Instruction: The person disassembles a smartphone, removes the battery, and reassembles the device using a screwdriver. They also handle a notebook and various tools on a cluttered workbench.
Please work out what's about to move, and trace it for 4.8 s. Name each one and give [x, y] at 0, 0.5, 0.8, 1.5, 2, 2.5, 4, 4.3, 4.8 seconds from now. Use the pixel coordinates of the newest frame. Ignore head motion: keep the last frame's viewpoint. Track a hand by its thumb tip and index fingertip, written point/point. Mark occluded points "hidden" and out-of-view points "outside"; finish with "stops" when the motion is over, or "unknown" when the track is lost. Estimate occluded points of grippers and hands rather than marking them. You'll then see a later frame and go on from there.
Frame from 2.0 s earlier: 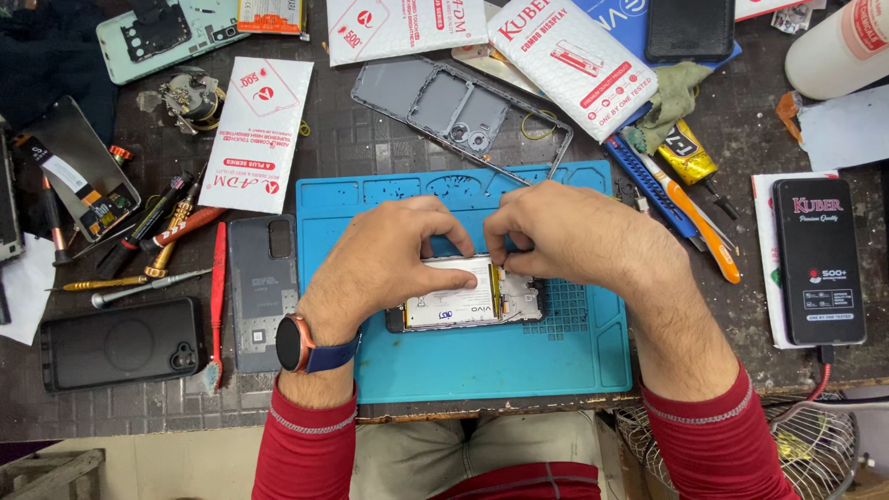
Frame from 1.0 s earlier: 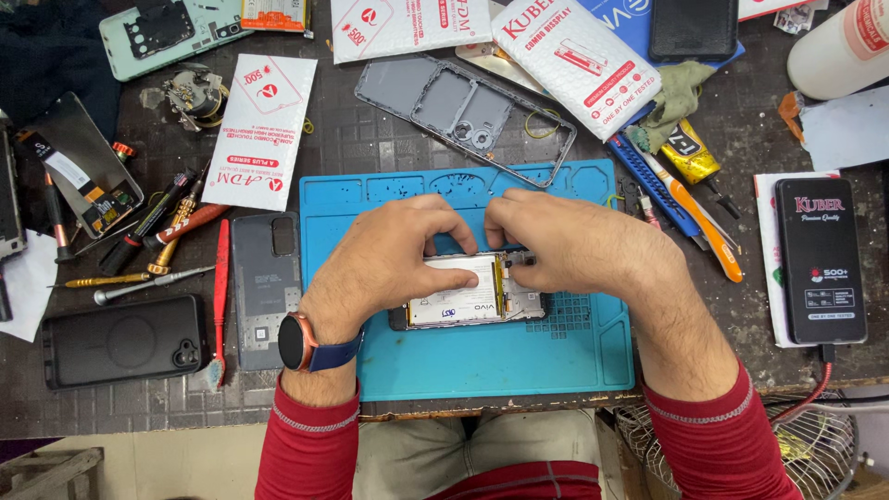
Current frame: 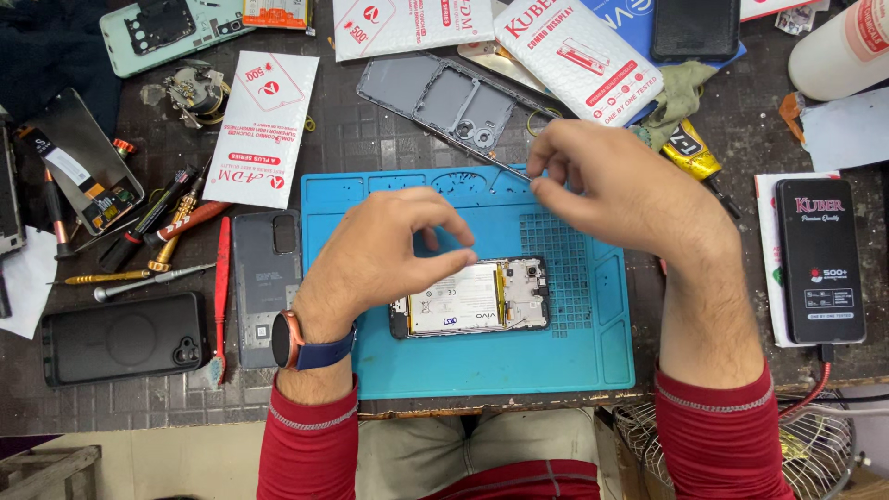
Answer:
hollow phone midframe: [469, 117] [468, 120] [467, 120] [503, 97] [411, 171] [362, 151] [345, 148] [341, 149] [361, 179]
small black motherboard cover: hidden hidden hidden hidden hidden hidden hidden [629, 186] [608, 141]
yellow rubber band: hidden hidden hidden [617, 205] [617, 205] [617, 205] [617, 205] [605, 192] [521, 179]
blue utility knife: [659, 186] [659, 186] [659, 186] [659, 186] [659, 186] [659, 186] [669, 171] [675, 175] [604, 188]
white and orange toothbrush: [697, 209] [697, 209] [697, 209] [697, 209] [697, 209] [697, 209] [698, 191] [696, 185] [671, 175]
left hand: [466, 260]/[461, 243] [376, 135]/[368, 140] [364, 130]/[358, 139] [417, 158]/[400, 144] [467, 231]/[407, 92] [401, 186]/[361, 75] [378, 179]/[363, 77] [368, 184]/[367, 75] [340, 218]/[423, 108]
right hand: [540, 189]/[540, 169] [555, 169]/[558, 151] [529, 192]/[541, 177] [580, 168]/[586, 161] [511, 246]/[512, 224] [644, 203]/[624, 165] [639, 203]/[643, 174] [633, 200]/[644, 169] [629, 176]/[646, 152]

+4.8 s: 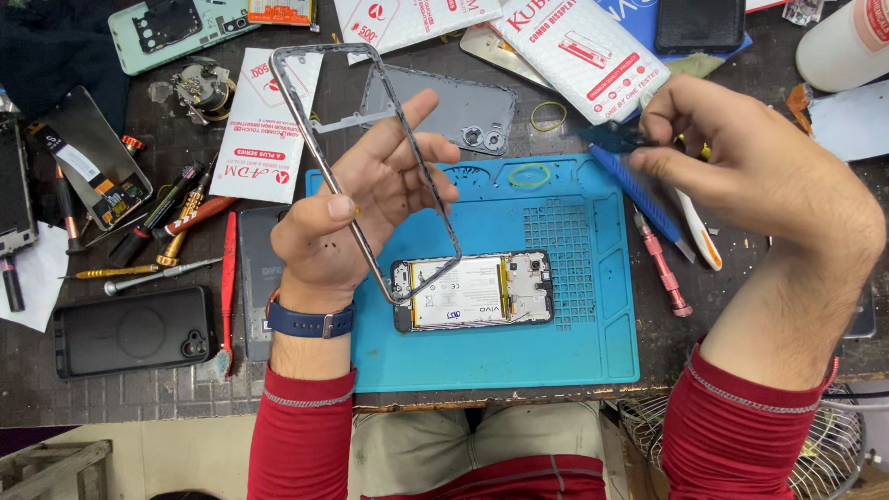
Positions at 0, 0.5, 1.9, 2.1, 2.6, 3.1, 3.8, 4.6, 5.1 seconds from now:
hollow phone midframe: [365, 172] [370, 170] [369, 163] [369, 163] [369, 163] [387, 168] [426, 179] [465, 248] [479, 279]
small black motherboard cover: [615, 135] [556, 236] [530, 286] stops
left hand: [344, 211]/[428, 101] [352, 206]/[431, 101] [354, 209]/[435, 99] [354, 210]/[436, 96] [358, 213]/[434, 101] [374, 220]/[453, 105] [407, 242]/[471, 132] [440, 201]/[499, 191] [367, 136]/[454, 167]
right hand: [636, 170]/[654, 146] [584, 223]/[556, 200] [542, 291]/[535, 249] [539, 299]/[528, 252] [544, 292]/[527, 245] [544, 293]/[526, 252] [552, 262]/[551, 224] [554, 276]/[511, 144] [540, 321]/[525, 223]

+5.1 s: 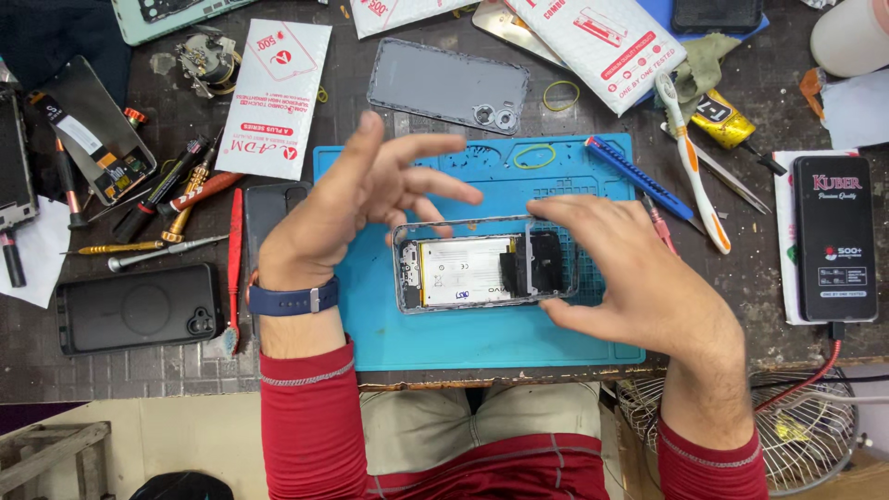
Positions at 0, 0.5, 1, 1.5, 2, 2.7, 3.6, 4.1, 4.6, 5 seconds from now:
opened smartphone with white battery: [481, 271] [481, 271] [481, 271] [481, 271] [481, 271] [486, 275] [480, 276] [482, 276] [484, 297] [487, 301]
hollow phone midframe: [486, 264] [484, 276] [484, 270] [483, 273] [486, 270] [486, 275] [482, 276] [483, 276] [485, 297] [488, 301]
small black motherboard cover: [535, 265] [535, 265] [535, 265] [535, 265] [535, 265] hidden hidden hidden [531, 299] [531, 302]
left hand: [376, 112]/[462, 148] [329, 89]/[445, 120] [352, 109]/[450, 123] [376, 113]/[453, 121] [491, 246]/[477, 176] [479, 292]/[461, 218] [485, 297]/[463, 221] [483, 299]/[461, 224] [491, 322]/[444, 256] [494, 326]/[442, 262]
right hand: [548, 306]/[535, 207] [542, 314]/[520, 227] [539, 316]/[527, 226] [537, 317]/[517, 226] [522, 320]/[522, 208] [490, 328]/[509, 230] [495, 312]/[493, 232] [497, 313]/[498, 232] [506, 330]/[537, 257] [510, 340]/[545, 264]

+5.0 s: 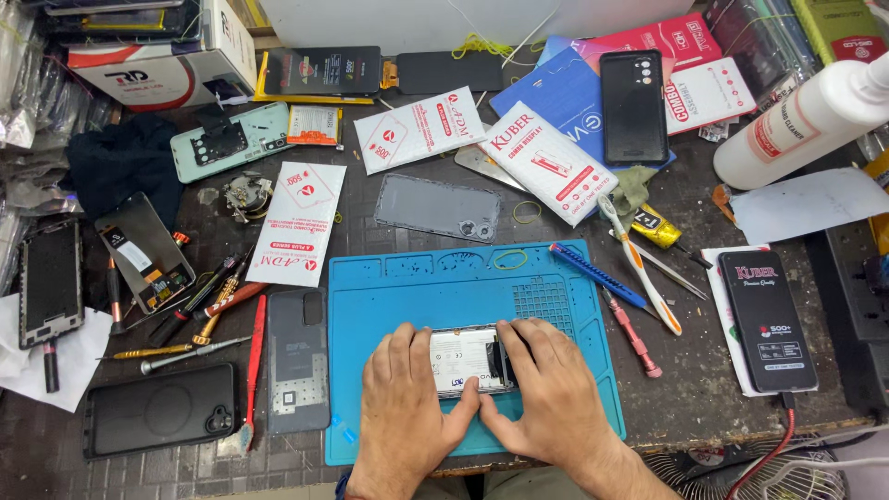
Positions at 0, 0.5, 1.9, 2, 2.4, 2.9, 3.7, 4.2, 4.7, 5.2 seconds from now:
opened smartphone with white battery: [463, 361] [460, 361] [465, 351] [461, 351] [457, 355] [457, 354] [454, 338] [454, 340] [457, 349] [461, 356]
hollow phone midframe: [464, 361] [460, 361] [464, 357] [461, 357] [457, 361] [457, 359] [455, 344] [454, 345] [460, 352] [462, 360]
small black motherboard cover: [501, 358] [498, 360] [498, 347] [494, 347] [492, 344] [492, 338] [491, 328] [491, 329] [489, 325] [455, 334]
left hand: [473, 385]/[422, 331] [470, 384]/[419, 329] [443, 372]/[436, 347] [444, 374]/[437, 351] [437, 375]/[439, 353] [439, 374]/[436, 354] [435, 362]/[425, 338] [420, 365]/[431, 343] [417, 369]/[416, 347] [449, 405]/[461, 369]
right hand: [487, 395]/[506, 324] [480, 395]/[498, 325] [482, 372]/[502, 347] [482, 373]/[495, 350] [491, 368]/[481, 354] [495, 366]/[488, 351] [494, 348]/[503, 334] [490, 350]/[495, 342] [506, 338]/[517, 326] [491, 373]/[512, 356]

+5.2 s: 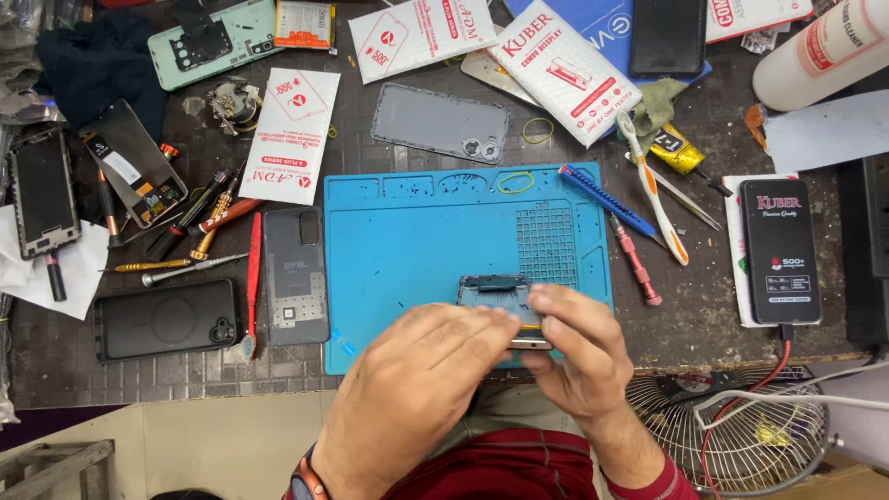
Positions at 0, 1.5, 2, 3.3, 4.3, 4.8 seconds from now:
opened smartphone with white battery: [500, 308] [476, 302] stops
hollow phone midframe: [500, 312] [476, 302] stops
left hand: [484, 359]/[504, 322] [458, 312]/[442, 292] [459, 312]/[442, 298] [460, 306]/[441, 295] stops
right hand: [527, 328]/[557, 312] [517, 304]/[524, 294] [516, 306]/[524, 296] unknown

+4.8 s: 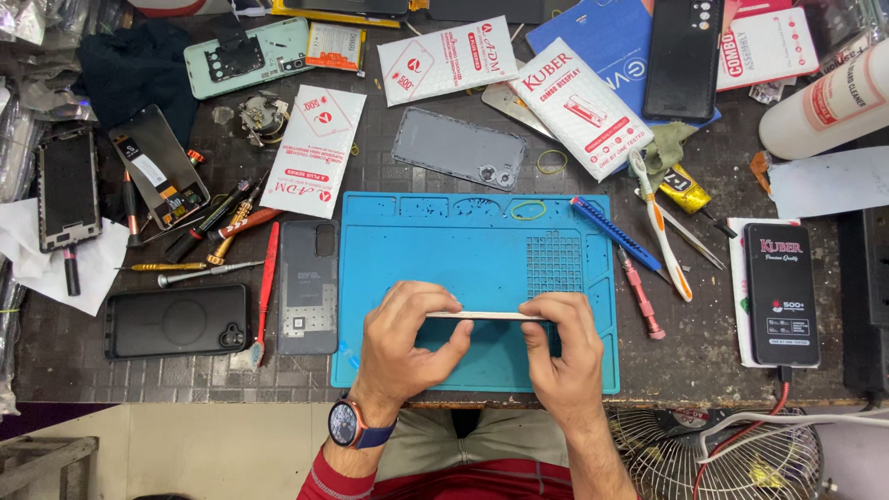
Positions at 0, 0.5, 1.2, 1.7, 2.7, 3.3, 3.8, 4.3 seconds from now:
opened smartphone with white battery: [486, 315] [486, 316] [487, 318] [493, 317] [491, 305] [489, 299] [461, 303] [478, 329]
hollow phone midframe: [486, 315] [486, 316] [487, 318] [493, 320] [491, 300] [489, 301] [461, 303] [478, 329]
small black motherboard cover: hidden hidden hidden [456, 306] hidden [448, 279] [419, 278] hidden
left hand: [467, 320]/[451, 303] [462, 321]/[450, 305] [463, 324]/[452, 311] [461, 323]/[446, 281] [438, 309]/[433, 276] [418, 299]/[423, 258] [380, 276]/[420, 279] [398, 302]/[437, 310]
right hand: [523, 318]/[529, 306] [522, 320]/[531, 307] [518, 324]/[529, 310] [521, 332]/[541, 330] [539, 317]/[548, 285] [548, 323]/[546, 313] [497, 359]/[491, 350] [539, 345]/[542, 336]

